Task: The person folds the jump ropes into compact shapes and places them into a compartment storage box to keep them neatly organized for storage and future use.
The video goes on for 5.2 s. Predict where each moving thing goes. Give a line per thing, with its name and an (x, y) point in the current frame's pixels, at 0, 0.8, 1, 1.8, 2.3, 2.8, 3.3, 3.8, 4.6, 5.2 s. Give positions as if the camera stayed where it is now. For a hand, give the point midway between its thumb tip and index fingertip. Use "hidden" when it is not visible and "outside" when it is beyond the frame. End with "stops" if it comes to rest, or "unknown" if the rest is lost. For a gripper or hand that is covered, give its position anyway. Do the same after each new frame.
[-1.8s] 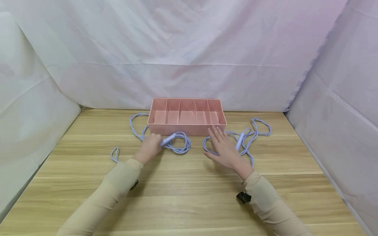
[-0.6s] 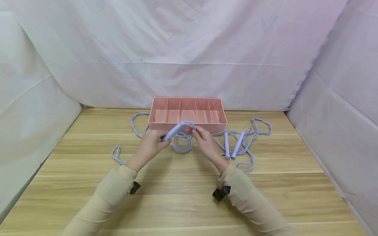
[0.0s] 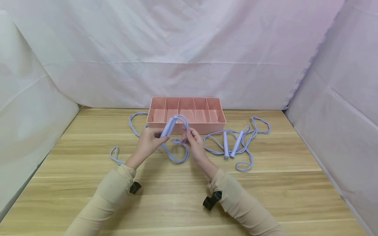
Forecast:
lavender jump rope: (168, 128) (164, 127) (165, 127) (172, 140) (177, 149) (171, 143) (166, 130) (161, 129) (154, 126) (160, 132)
left hand: (167, 135) (165, 131) (166, 132) (170, 146) (169, 152) (165, 146) (163, 139) (158, 137) (154, 133) (159, 143)
right hand: (185, 129) (174, 141) (175, 146) (174, 147) (174, 144) (170, 138) (163, 135) (171, 142) (184, 147) (185, 146)

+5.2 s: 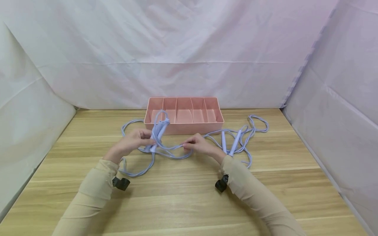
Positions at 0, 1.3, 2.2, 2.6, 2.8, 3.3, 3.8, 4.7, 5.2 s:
lavender jump rope: (158, 133) (162, 142) (157, 130) (155, 130) (154, 129) (151, 126) (155, 126) (166, 155) (164, 152)
left hand: (157, 144) (157, 150) (156, 137) (155, 136) (155, 135) (152, 131) (157, 134) (163, 162) (160, 158)
right hand: (183, 147) (166, 134) (170, 136) (172, 143) (174, 145) (178, 148) (181, 147) (170, 141) (166, 138)

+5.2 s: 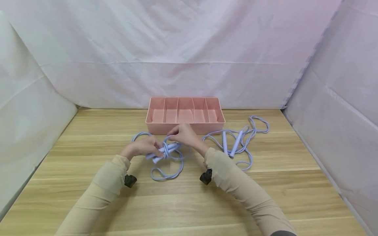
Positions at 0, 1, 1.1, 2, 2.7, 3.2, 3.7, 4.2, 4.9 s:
lavender jump rope: (165, 151) (159, 131) (159, 130) (156, 126) (155, 122) (161, 131) (167, 153) (166, 159) (158, 151)
left hand: (161, 157) (158, 139) (158, 138) (156, 131) (156, 130) (161, 140) (161, 163) (157, 168) (151, 159)
right hand: (167, 137) (165, 129) (166, 129) (170, 140) (174, 142) (173, 146) (168, 143) (165, 140) (160, 137)

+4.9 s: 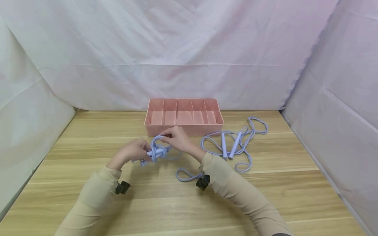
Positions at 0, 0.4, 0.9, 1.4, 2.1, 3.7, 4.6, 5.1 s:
lavender jump rope: (157, 153) (156, 152) (151, 134) (150, 127) (146, 119) (168, 151) (172, 159) (162, 143)
left hand: (150, 161) (149, 159) (148, 144) (150, 133) (146, 126) (162, 162) (166, 167) (160, 149)
right hand: (159, 138) (158, 138) (156, 130) (160, 136) (164, 143) (168, 149) (168, 137) (162, 136)

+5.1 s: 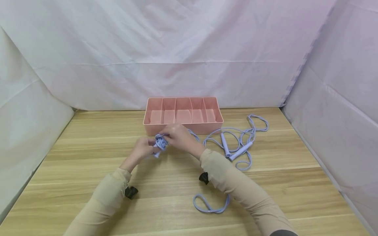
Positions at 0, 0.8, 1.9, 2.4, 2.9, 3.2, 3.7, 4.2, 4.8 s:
lavender jump rope: (161, 142) (145, 124) (147, 123) (162, 138) (172, 160) (170, 163) (163, 147) (157, 136) (151, 129)
left hand: (159, 148) (147, 132) (148, 132) (158, 148) (163, 169) (162, 169) (160, 156) (156, 144) (149, 136)
right hand: (160, 136) (166, 132) (180, 144) (177, 141) (168, 140) (166, 138) (161, 136) (161, 138) (171, 143)

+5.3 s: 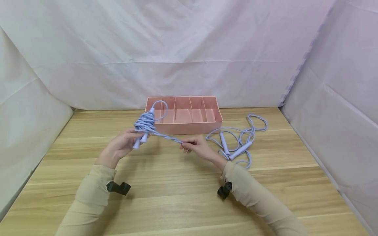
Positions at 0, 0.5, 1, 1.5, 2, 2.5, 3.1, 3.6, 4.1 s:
lavender jump rope: (145, 123) (153, 128) (169, 151) (176, 166) (167, 147) (162, 138) (159, 131) (160, 133) (163, 136)
left hand: (146, 133) (152, 138) (162, 161) (168, 173) (163, 158) (161, 146) (158, 141) (159, 141) (162, 145)
right hand: (181, 144) (180, 143) (175, 142) (173, 140) (168, 137) (168, 133) (174, 141) (177, 147) (178, 146)

